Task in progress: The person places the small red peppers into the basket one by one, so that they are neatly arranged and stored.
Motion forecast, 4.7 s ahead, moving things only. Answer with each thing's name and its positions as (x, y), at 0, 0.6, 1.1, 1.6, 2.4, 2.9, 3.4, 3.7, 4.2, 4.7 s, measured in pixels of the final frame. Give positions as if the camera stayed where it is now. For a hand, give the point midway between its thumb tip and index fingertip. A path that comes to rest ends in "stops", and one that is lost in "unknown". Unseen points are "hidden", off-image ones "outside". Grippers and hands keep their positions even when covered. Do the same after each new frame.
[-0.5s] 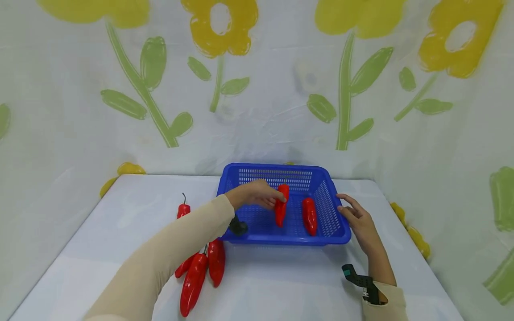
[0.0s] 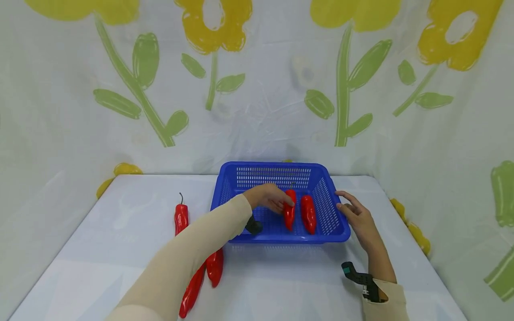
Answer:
left hand: (289, 205) (294, 209) (298, 207) (290, 195) (274, 189) (249, 193) (209, 201) (200, 203) (176, 200) (166, 211)

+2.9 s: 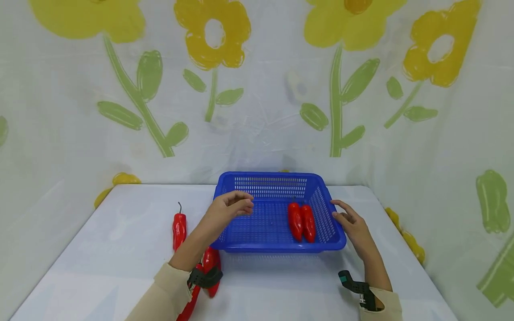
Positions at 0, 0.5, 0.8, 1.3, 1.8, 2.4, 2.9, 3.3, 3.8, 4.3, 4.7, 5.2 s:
small red pepper: (179, 231) (179, 231) (179, 231) (179, 231) (179, 231) (174, 231) (173, 231) (173, 231) (171, 226) (176, 221) (187, 215) (202, 208)
left hand: (248, 200) (209, 208) (200, 210) (176, 207) (165, 219) (171, 229) (172, 231) (173, 231) (170, 225) (174, 219) (185, 213) (199, 204)

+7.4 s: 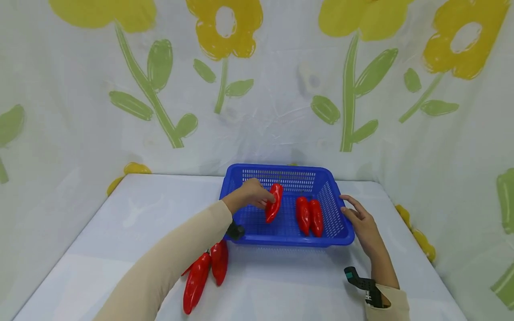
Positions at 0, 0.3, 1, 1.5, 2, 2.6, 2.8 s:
small red pepper: (274, 202) (279, 204) (285, 209) (290, 213) stops
left hand: (269, 200) (274, 201) (282, 207) (286, 211) (286, 202) (271, 186) (259, 183)

